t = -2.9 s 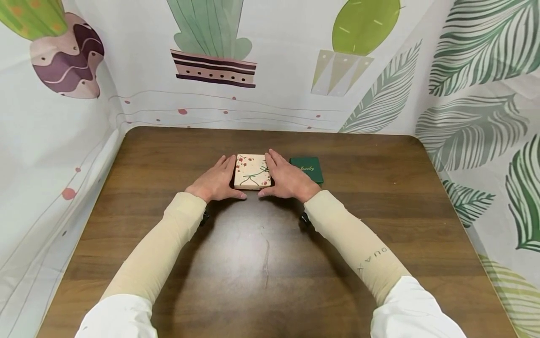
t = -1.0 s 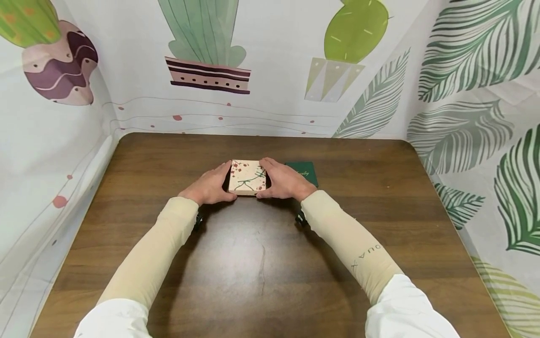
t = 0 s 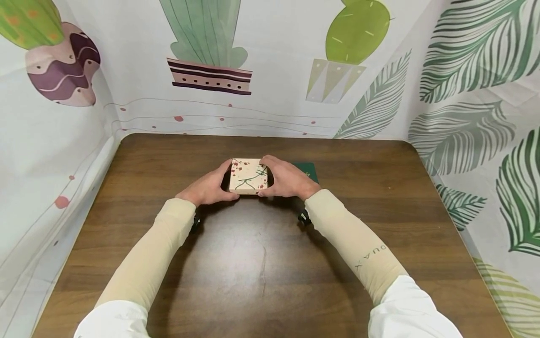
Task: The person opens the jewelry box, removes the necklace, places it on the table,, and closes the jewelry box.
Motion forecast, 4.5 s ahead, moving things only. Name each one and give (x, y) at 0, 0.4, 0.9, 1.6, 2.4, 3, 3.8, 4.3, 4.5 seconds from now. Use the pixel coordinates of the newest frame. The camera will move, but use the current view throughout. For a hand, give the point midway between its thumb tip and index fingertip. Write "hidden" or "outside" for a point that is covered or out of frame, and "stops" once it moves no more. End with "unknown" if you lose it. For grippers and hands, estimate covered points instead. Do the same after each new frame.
floral cream jewelry box lid: (249, 175) (250, 173) (248, 171) (246, 169) (245, 165) (245, 163) stops
left hand: (238, 177) (236, 176) (234, 174) (233, 173) (234, 168) (232, 166) stops
right hand: (261, 178) (262, 176) (260, 174) (259, 172) (259, 170) (257, 170) stops

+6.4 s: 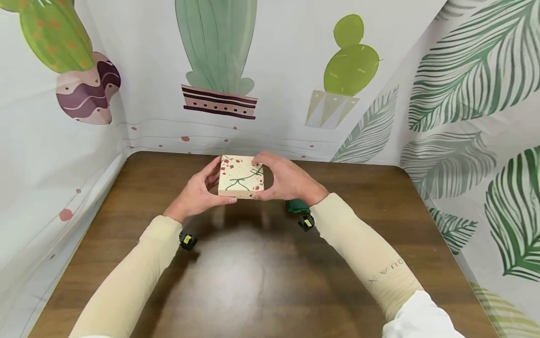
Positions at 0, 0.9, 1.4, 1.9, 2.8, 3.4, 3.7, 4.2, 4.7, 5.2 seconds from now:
floral cream jewelry box lid: (241, 174) (238, 174) (237, 175) (237, 174) (237, 173) (238, 171) (238, 170) (243, 169) (248, 169) (252, 168)
left hand: (228, 177) (227, 177) (226, 178) (225, 177) (225, 175) (226, 176) (225, 177) (222, 177) (219, 177) (217, 176)
right hand: (253, 181) (252, 182) (251, 183) (250, 182) (251, 181) (251, 179) (251, 179) (256, 178) (261, 177) (265, 177)

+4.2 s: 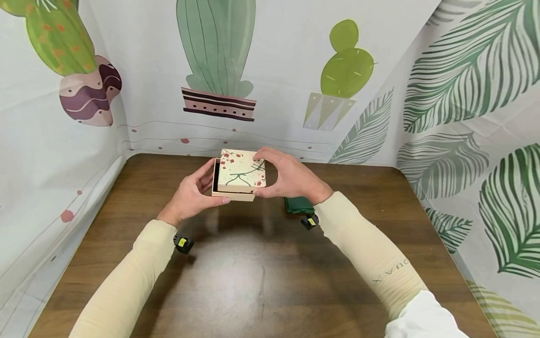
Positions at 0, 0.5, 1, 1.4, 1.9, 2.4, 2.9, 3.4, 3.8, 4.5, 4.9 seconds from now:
floral cream jewelry box lid: (242, 169) (247, 169) (251, 169) (255, 168) (257, 168) (259, 168) (262, 169) (263, 173) (264, 176) (265, 183) (265, 186)
cream jewelry box base with necklace on black insert: (233, 179) (230, 178) (228, 177) (227, 176) (223, 175) (220, 175) (216, 174) (215, 172) stops
left hand: (222, 178) (219, 178) (217, 176) (216, 175) (213, 174) (209, 173) (205, 172) (203, 171) stops
right hand: (255, 178) (260, 177) (264, 177) (267, 176) (269, 176) (271, 176) (274, 176) (275, 180) (276, 183) (277, 190) (277, 193)

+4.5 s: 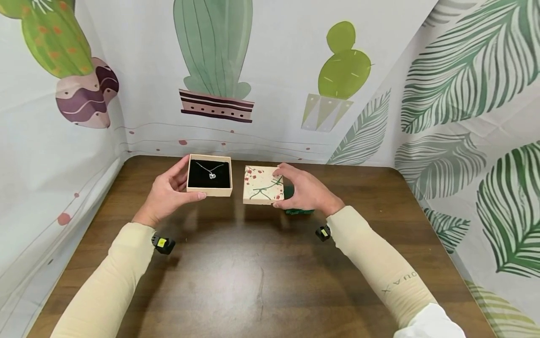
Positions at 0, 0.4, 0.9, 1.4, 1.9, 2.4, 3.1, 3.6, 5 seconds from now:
floral cream jewelry box lid: (263, 184) (263, 188) (262, 192) (262, 196) (261, 198) (260, 199) (258, 203) stops
right hand: (276, 191) (275, 194) (275, 196) (273, 199) (273, 201) (272, 202) (271, 204) stops

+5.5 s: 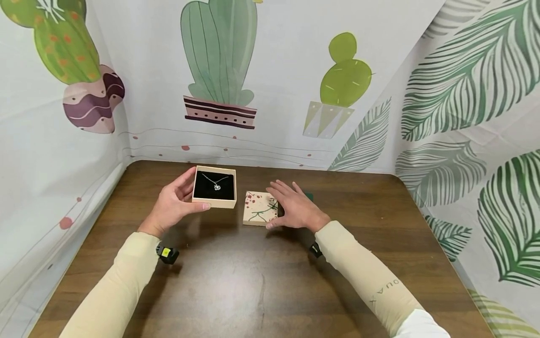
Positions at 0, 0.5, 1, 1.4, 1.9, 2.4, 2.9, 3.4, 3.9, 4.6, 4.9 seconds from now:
cream jewelry box base with necklace on black insert: (214, 187) (215, 188) (218, 190) (220, 192) (221, 193) (222, 197) (220, 202) (218, 207) (214, 209) (211, 209) (209, 210)
left hand: (203, 186) (203, 187) (207, 190) (209, 190) (210, 191) (211, 194) (210, 201) (209, 206) (206, 210) (202, 211) (200, 211)
right hand: (268, 208) (262, 206) (253, 202) (246, 199) (241, 194) (240, 197) (237, 203) (235, 208) (231, 210) (227, 211) (225, 211)

